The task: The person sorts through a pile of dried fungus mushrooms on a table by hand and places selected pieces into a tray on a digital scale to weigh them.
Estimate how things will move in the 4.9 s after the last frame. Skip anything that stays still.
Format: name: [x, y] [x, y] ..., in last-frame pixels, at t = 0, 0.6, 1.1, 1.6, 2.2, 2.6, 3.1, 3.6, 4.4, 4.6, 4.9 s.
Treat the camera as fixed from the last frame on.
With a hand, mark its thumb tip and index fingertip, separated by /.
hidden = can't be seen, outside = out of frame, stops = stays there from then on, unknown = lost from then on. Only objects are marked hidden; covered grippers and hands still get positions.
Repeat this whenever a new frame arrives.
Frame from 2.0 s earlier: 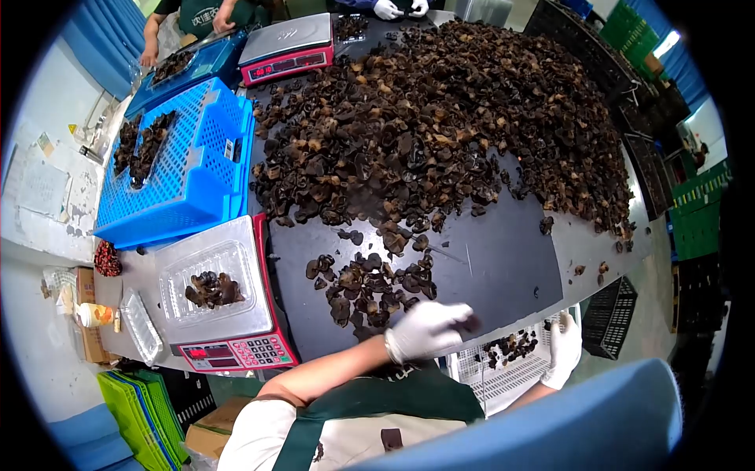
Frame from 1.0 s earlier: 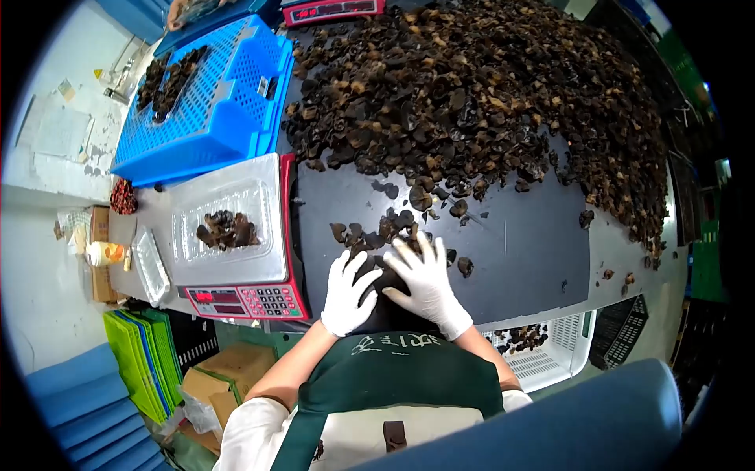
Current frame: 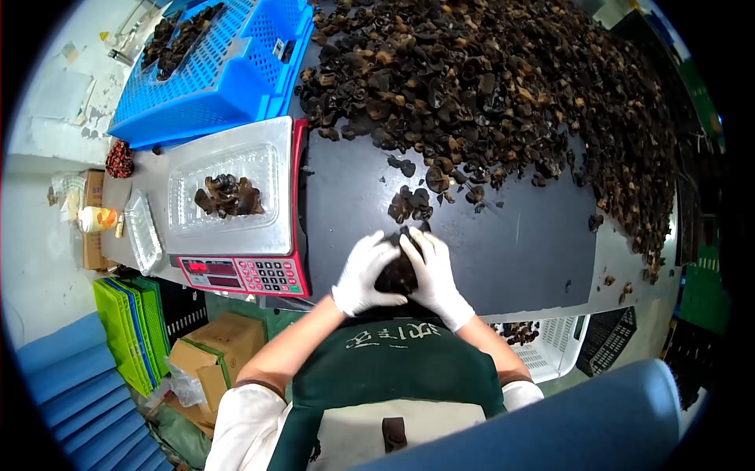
handful of dark fungus pieces: [398, 268] [233, 225] [187, 195] [178, 199] [196, 195] [195, 197] [207, 193] [217, 194] stops
left hand: [400, 299]/[396, 248] [275, 228]/[235, 195] [197, 221]/[176, 176] [177, 243]/[158, 177] [196, 235]/[179, 170] [182, 234]/[160, 192] [202, 235]/[188, 198] [146, 227]/[136, 211] [165, 223]/[158, 207] [165, 223]/[157, 207] [167, 218]/[153, 200]
right hand: [402, 281]/[402, 238] [246, 231]/[237, 187] [211, 218]/[192, 166] [221, 210]/[211, 154] [231, 199]/[218, 159] [318, 287]/[312, 258] [228, 181]/[220, 167] [287, 186]/[283, 169] [337, 160]/[342, 135] [338, 177]/[339, 164] [336, 134]/[332, 126]

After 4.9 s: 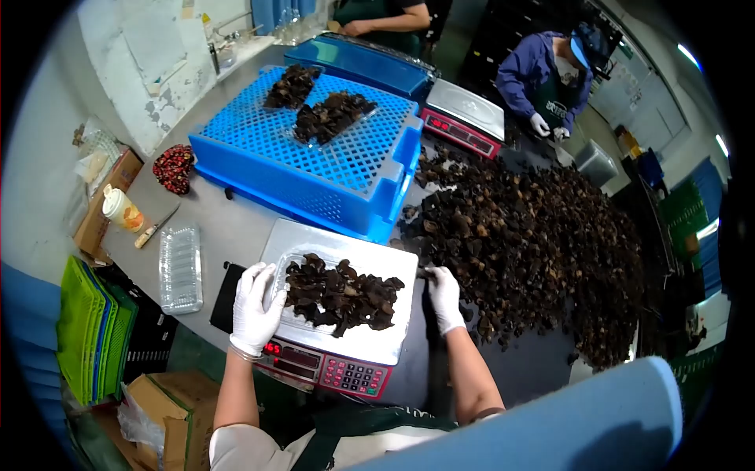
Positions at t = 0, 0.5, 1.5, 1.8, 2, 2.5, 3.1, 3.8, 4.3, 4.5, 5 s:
clear plastic tray: [340, 292] [323, 299] [357, 227] [353, 172] [334, 142] [330, 104] stops
clear plastic tray: [181, 270] [181, 270] [181, 270] [181, 270] [181, 270] [181, 270] [181, 267] [187, 272] [308, 303] stops
handful of dark fungus pieces: [341, 293] [318, 296] [357, 224] [353, 170] [334, 140] [330, 104] stops
left hand: [282, 294]/[272, 268] [278, 296]/[276, 275] [290, 245]/[284, 227] [303, 193]/[295, 182] [295, 165]/[285, 158] [253, 195]/[243, 175] [197, 273]/[193, 275] [164, 258]/[166, 262] [278, 348]/[267, 327] [402, 389]/[413, 371] [472, 310]/[476, 290]
right hand: [431, 276]/[430, 269] [323, 291]/[315, 274] [427, 224]/[423, 208] [413, 160]/[410, 162] [419, 162]/[413, 159] [457, 289]/[449, 281] [479, 360]/[473, 353] [448, 399]/[445, 389] [471, 382]/[473, 374] [512, 328]/[525, 315] [507, 339]/[516, 324]

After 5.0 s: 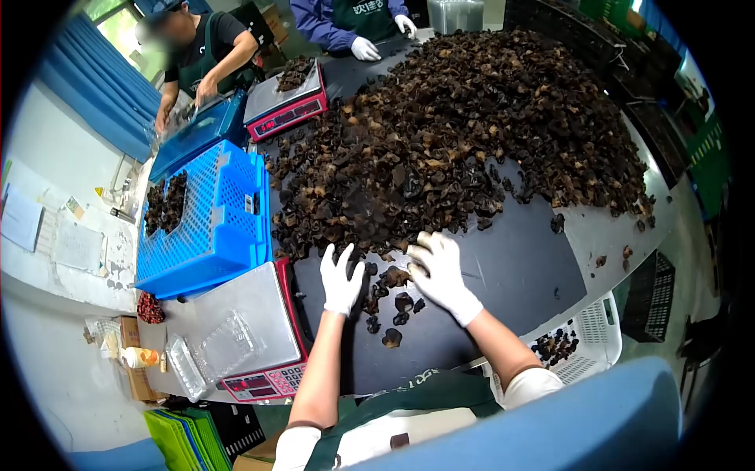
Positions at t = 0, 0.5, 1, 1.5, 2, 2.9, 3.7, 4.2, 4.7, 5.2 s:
handful of dark fungus pieces: [387, 286] [394, 306] [387, 318] [395, 330] [391, 329] [402, 357] [321, 342] [210, 352] [233, 335] [230, 338]
left hand: [362, 266]/[350, 246] [373, 290]/[373, 277] [368, 303]/[371, 296] [386, 354]/[392, 339] [384, 317]/[372, 290] [396, 386]/[397, 355] [320, 343]/[315, 335] [212, 357]/[200, 340] [226, 349]/[210, 328] [244, 315]/[238, 306]
right hand: [410, 272]/[411, 251] [410, 290]/[407, 270] [406, 318]/[398, 303] [413, 355]/[397, 334] [402, 351]/[388, 300] [422, 366]/[401, 362] [330, 345]/[316, 342] [221, 360]/[202, 340] [338, 302]/[335, 287] [432, 327]/[433, 315]

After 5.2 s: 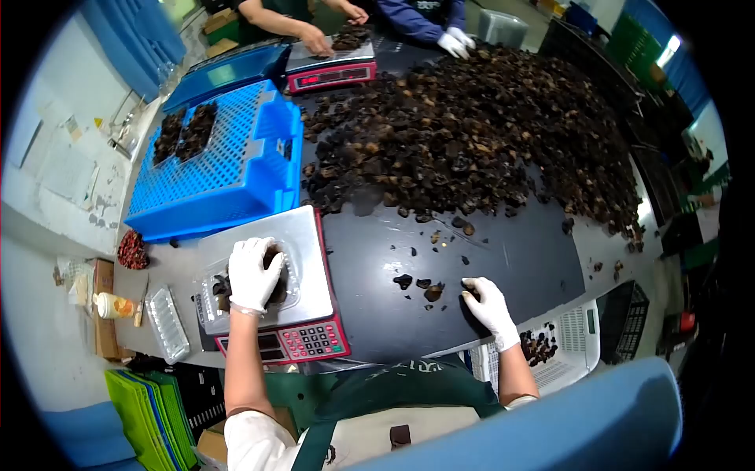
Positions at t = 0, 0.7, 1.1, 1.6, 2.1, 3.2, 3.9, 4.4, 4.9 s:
small bunch of dark fungus pieces: hidden hidden hidden hidden [437, 288] [412, 239] [411, 258] [405, 228] [399, 254]
left hand: [278, 256]/[273, 244] [210, 232]/[218, 226] [269, 266]/[270, 257] [375, 267]/[377, 261] [437, 302]/[436, 277] [401, 258]/[402, 255] [412, 277]/[404, 273] [418, 232]/[409, 217] [408, 257]/[403, 251]
right hand: [466, 294]/[467, 283] [463, 290]/[463, 280] [464, 288]/[463, 281] [467, 287]/[466, 284] [471, 277]/[473, 272] [434, 246]/[429, 237] [427, 268]/[435, 257] [496, 256]/[501, 255] [468, 271]/[475, 265]

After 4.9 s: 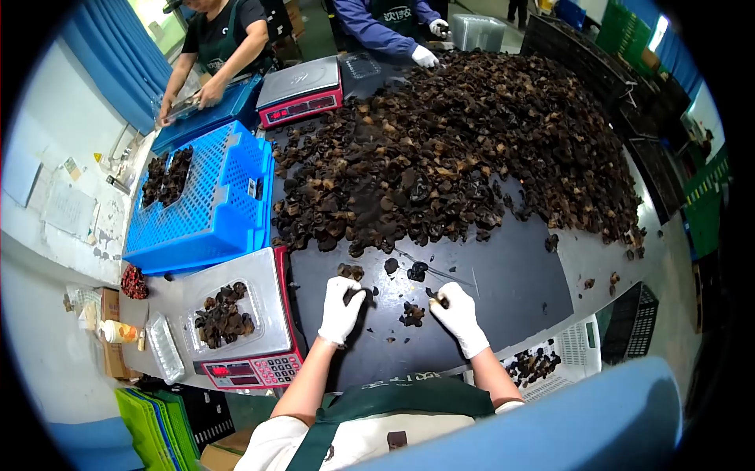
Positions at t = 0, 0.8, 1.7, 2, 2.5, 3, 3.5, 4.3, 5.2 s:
small bunch of dark fungus pieces: [353, 291] [208, 309] hidden hidden hidden hidden hidden hidden hidden
left hand: [362, 294]/[355, 288] [264, 347]/[267, 341] [187, 323]/[182, 310] [239, 329]/[235, 312] [367, 261]/[357, 239] [378, 297]/[378, 286] [267, 335]/[264, 322] [189, 341]/[166, 318] [185, 343]/[184, 334]
right hand: [430, 303]/[438, 297] [361, 272]/[360, 267] [320, 273]/[317, 257] [360, 283]/[350, 276] [426, 267]/[425, 271] [389, 266]/[392, 263] [388, 256]/[384, 249] [209, 314]/[197, 295] [257, 318]/[261, 298]

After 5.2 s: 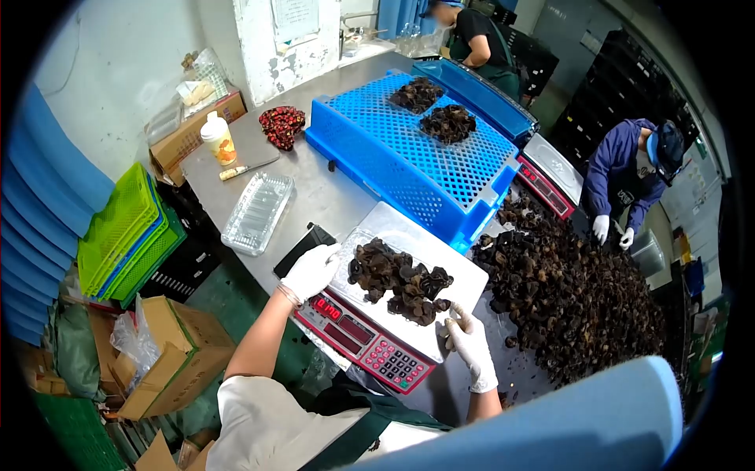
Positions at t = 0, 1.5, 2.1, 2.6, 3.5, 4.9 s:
clear plastic tray: [395, 283] [479, 162] [485, 87] stops
clear plastic tray: [258, 213] [258, 213] [261, 210] [282, 213] [305, 214] [419, 295]
handful of dark fungus pieces: [398, 281] [478, 161] [484, 86] stops
left hand: [336, 258]/[338, 246] [466, 183]/[458, 169] [249, 211]/[244, 209] [283, 219]/[280, 219] [275, 216]/[277, 212] [481, 408]/[492, 369]
right hand: [448, 321]/[453, 305] [521, 334]/[516, 328] [533, 394]/[533, 388] [511, 396]/[512, 391] [512, 337]/[514, 336] [518, 367]/[521, 366]

